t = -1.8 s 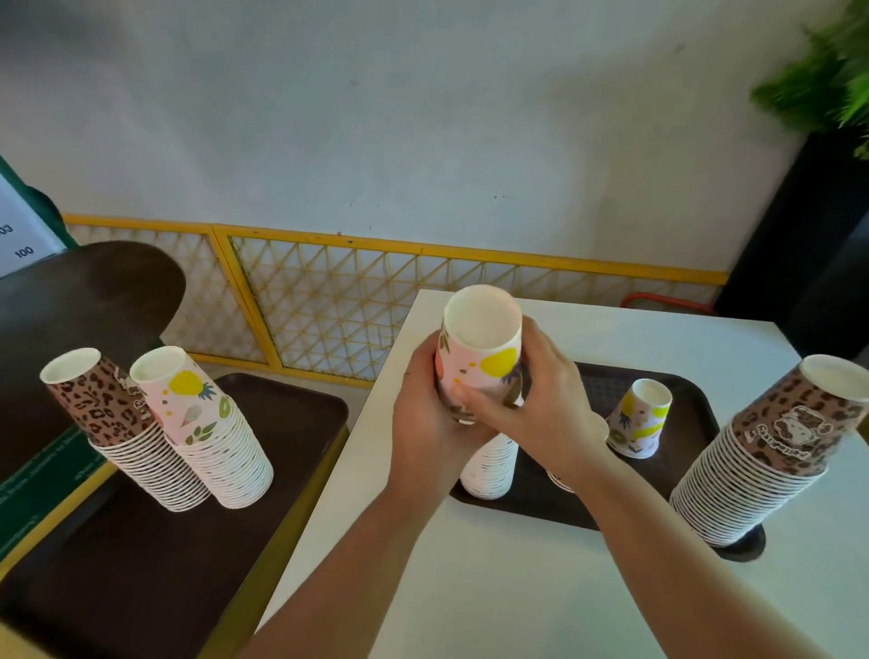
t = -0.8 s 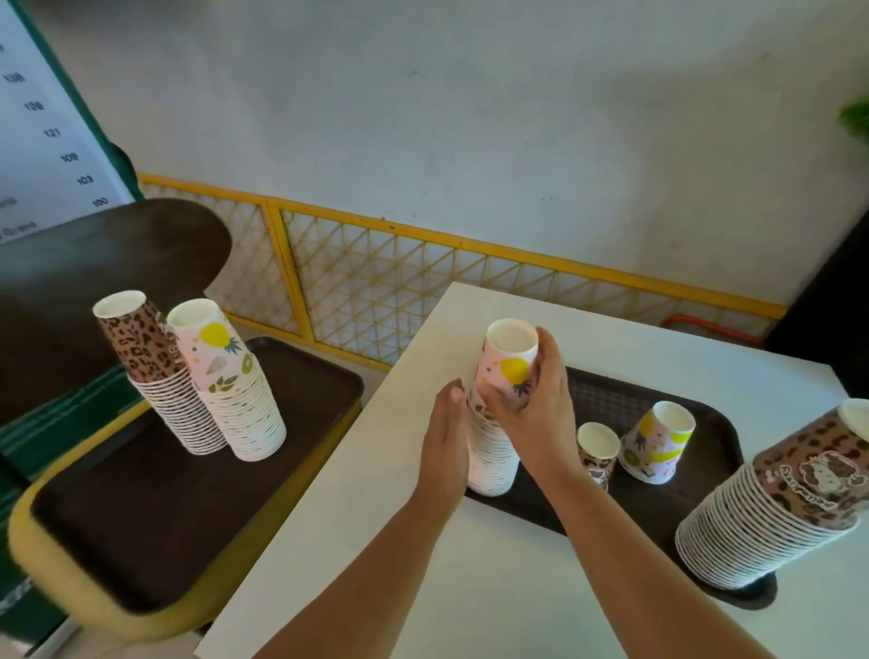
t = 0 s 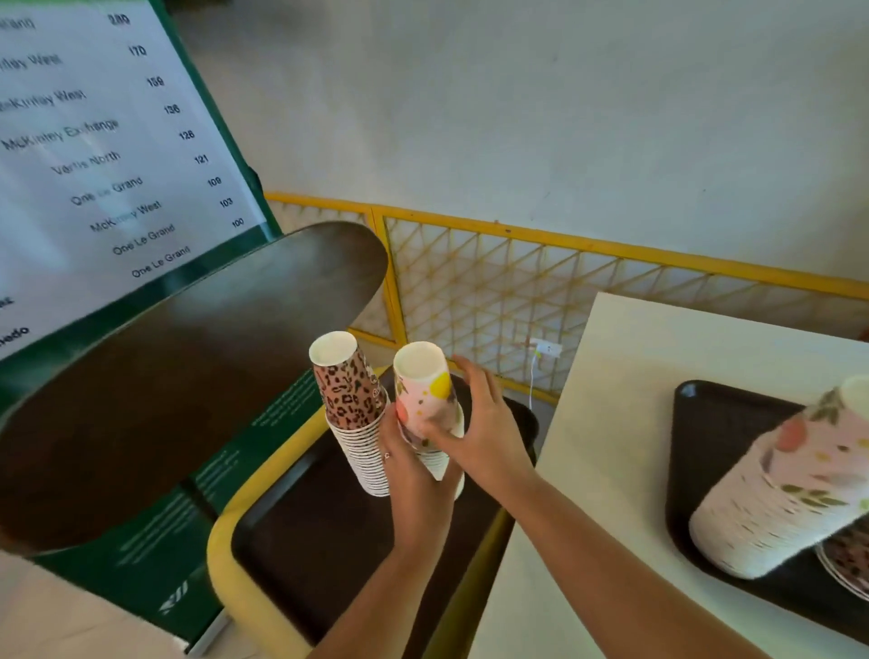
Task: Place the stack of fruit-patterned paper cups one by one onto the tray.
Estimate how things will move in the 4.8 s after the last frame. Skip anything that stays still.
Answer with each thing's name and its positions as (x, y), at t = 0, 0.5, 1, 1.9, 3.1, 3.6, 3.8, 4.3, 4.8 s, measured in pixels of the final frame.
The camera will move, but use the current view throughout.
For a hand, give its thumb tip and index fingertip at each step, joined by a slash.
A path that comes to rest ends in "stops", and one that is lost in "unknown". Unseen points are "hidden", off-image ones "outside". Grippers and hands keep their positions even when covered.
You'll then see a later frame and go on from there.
stack of fruit-patterned paper cups: (428, 412) (474, 425) (509, 427) outside outside outside outside outside outside
left hand: (470, 449)/(398, 396) (479, 477)/(433, 421) (509, 487)/(470, 427) outside/(864, 575) outside outside outside outside outside
right hand: (416, 419)/(452, 349) (448, 436)/(485, 388) (482, 443)/(527, 389) outside outside outside outside outside outside

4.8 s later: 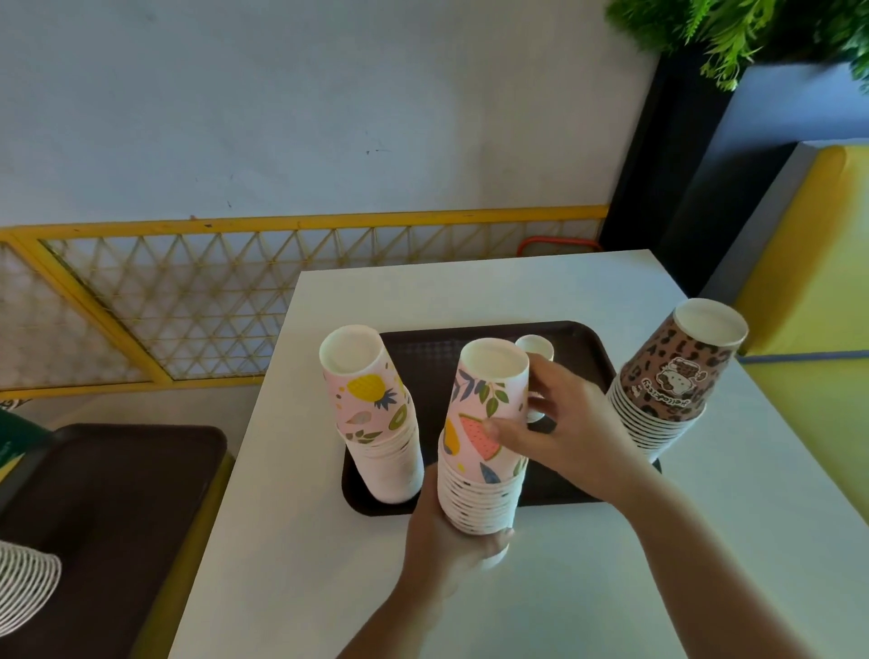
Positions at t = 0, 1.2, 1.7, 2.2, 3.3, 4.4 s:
stack of fruit-patterned paper cups: (483, 452) (474, 450) (483, 449) (485, 491) (480, 454) (474, 458)
pink fruit-patterned paper cups: (486, 408) (541, 333) (533, 347) hidden hidden hidden
pink fruit-patterned paper cups: hidden hidden (485, 406) (505, 388) (532, 346) hidden
pink fruit-patterned paper cups: hidden hidden hidden hidden (478, 411) (562, 263)
left hand: (520, 542)/(471, 463) (512, 527)/(456, 450) (519, 529)/(470, 457) (522, 534)/(477, 461) (516, 521)/(468, 448) (512, 514)/(468, 455)
right hand: (482, 432)/(491, 367) (522, 326)/(565, 305) (471, 395)/(484, 341) (496, 368)/(513, 330) (468, 399)/(479, 352) (567, 238)/(576, 242)

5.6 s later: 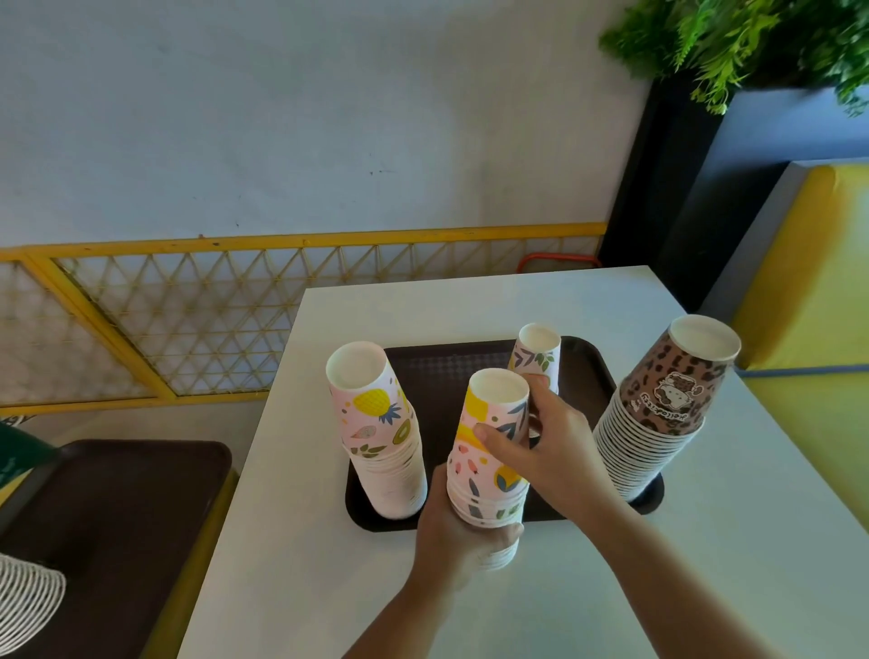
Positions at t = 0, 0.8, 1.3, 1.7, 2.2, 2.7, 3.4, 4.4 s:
stack of fruit-patterned paper cups: (489, 469) (480, 471) (482, 470) (491, 469) (488, 472) (487, 467) (496, 497) (486, 468)
pink fruit-patterned paper cups: (490, 432) (552, 287) (529, 361) (529, 361) (529, 361) hidden hidden hidden
pink fruit-patterned paper cups: hidden hidden hidden (491, 441) (543, 300) (538, 339) (537, 350) hidden
pink fruit-patterned paper cups: hidden hidden hidden hidden hidden hidden (502, 440) (544, 317)
right hand: (473, 430)/(493, 385) (548, 278)/(584, 262) (512, 360)/(534, 324) (474, 438)/(496, 398) (535, 285)/(561, 260) (524, 312)/(570, 279) (490, 436)/(508, 394) (525, 300)/(574, 267)

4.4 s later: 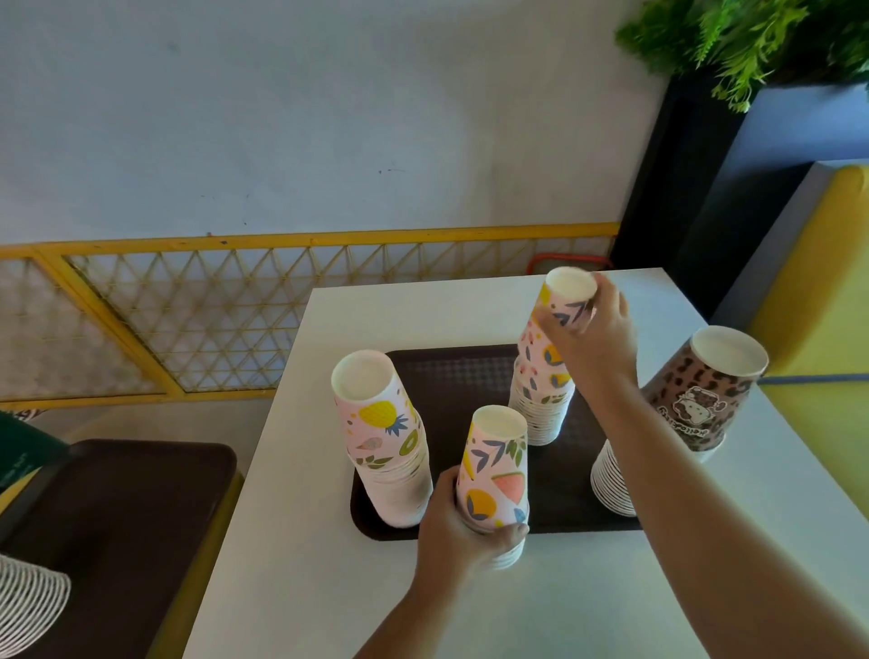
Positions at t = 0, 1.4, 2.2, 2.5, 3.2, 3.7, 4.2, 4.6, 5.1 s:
stack of fruit-patterned paper cups: (494, 480) (494, 477) (500, 472) (504, 510) (500, 466) (516, 433) (593, 256) (565, 311) (559, 323)
pink fruit-patterned paper cups: (557, 323) (548, 366) hidden hidden hidden hidden hidden hidden hidden
pink fruit-patterned paper cups: hidden (571, 284) (560, 366) (560, 366) (560, 366) hidden hidden hidden hidden
pink fruit-patterned paper cups: hidden hidden (506, 461) (514, 447) (567, 295) (569, 343) (569, 343) hidden hidden
left hand: (531, 532)/(480, 470) (530, 532)/(480, 470) (547, 531)/(493, 458) (545, 542)/(496, 470) (532, 526)/(487, 463) (554, 490)/(506, 425) (530, 354)/(494, 326) (535, 355)/(528, 345) (542, 368)/(533, 354)
right hand: (537, 307)/(589, 273) (551, 265)/(603, 231) (475, 470)/(501, 426) (492, 439)/(509, 401) (537, 298)/(583, 258) (494, 452)/(535, 356) (552, 272)/(610, 228) (537, 312)/(584, 278) (532, 331)/(583, 287)

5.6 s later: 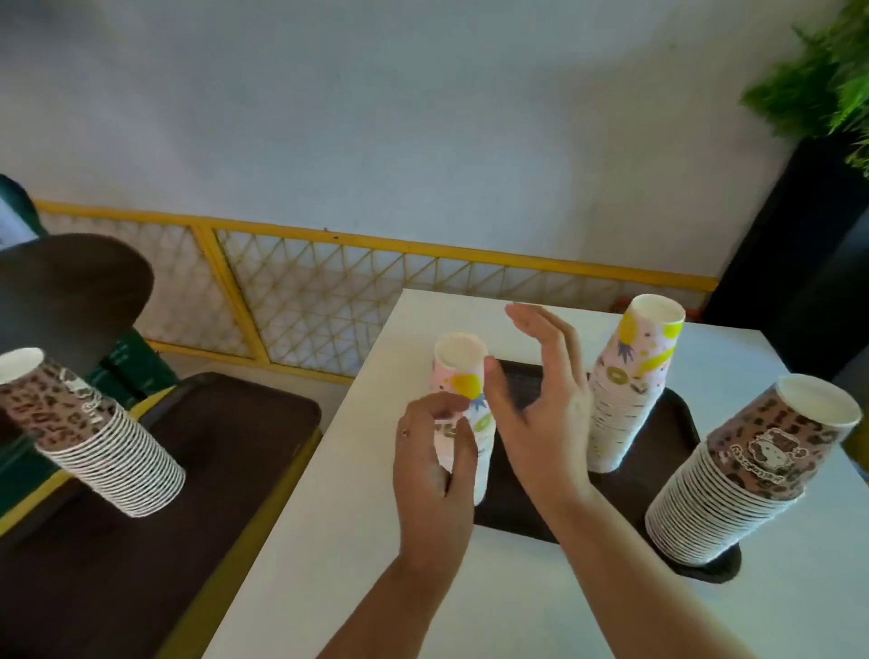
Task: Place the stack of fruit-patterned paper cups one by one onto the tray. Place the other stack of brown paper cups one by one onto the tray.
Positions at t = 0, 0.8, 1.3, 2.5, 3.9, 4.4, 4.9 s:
stack of brown leopard-print cups: (92, 438) (27, 430) (29, 422) (328, 454) (537, 499) (522, 480) (534, 477)
brown leopard-print paper cups: hidden hidden hidden hidden (621, 365) (584, 399) (588, 459)
left hand: (477, 422)/(474, 397) (114, 448)/(43, 415) (140, 485)/(94, 434) (401, 559)/(376, 469) (553, 585)/(514, 503) (540, 587)/(496, 500) (551, 578)/(504, 493)
right hand: (499, 351)/(519, 307) (52, 438)/(91, 368) (35, 439)/(96, 372) (286, 464)/(363, 382) (626, 343)/(637, 323) (562, 397)/(603, 362) (582, 417)/(579, 379)

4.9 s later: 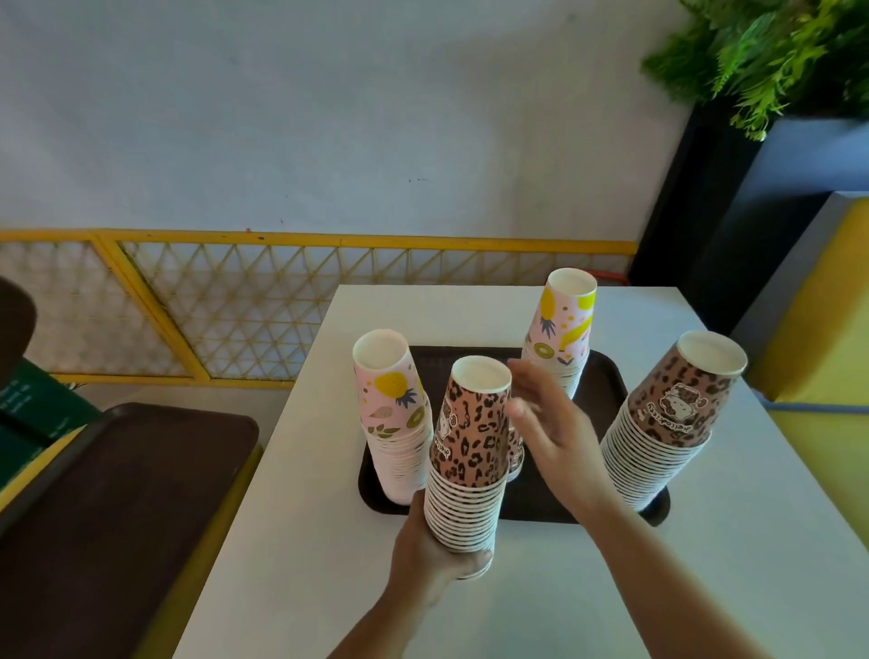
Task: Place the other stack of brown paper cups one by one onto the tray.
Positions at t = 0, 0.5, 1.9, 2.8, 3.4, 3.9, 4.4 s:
stack of brown leopard-print cups: (468, 466) (471, 498) (475, 469) (461, 465) (471, 468) (469, 480) (462, 467)
brown leopard-print paper cups: hidden hidden (481, 422) (512, 389) hidden hidden hidden
brown leopard-print paper cups: hidden hidden hidden hidden (473, 431) (509, 359) (518, 378)
left hand: (499, 558)/(450, 482) (503, 555)/(459, 487) (506, 555)/(459, 484) (497, 545)/(447, 471) (504, 545)/(456, 471) (503, 543)/(458, 477) (500, 536)/(449, 463)
right hand: (502, 402)/(501, 363) (485, 408)/(500, 361) (471, 423)/(491, 368) (493, 389)/(527, 347) (457, 430)/(478, 374) (504, 347)/(524, 325) (501, 377)/(537, 341)

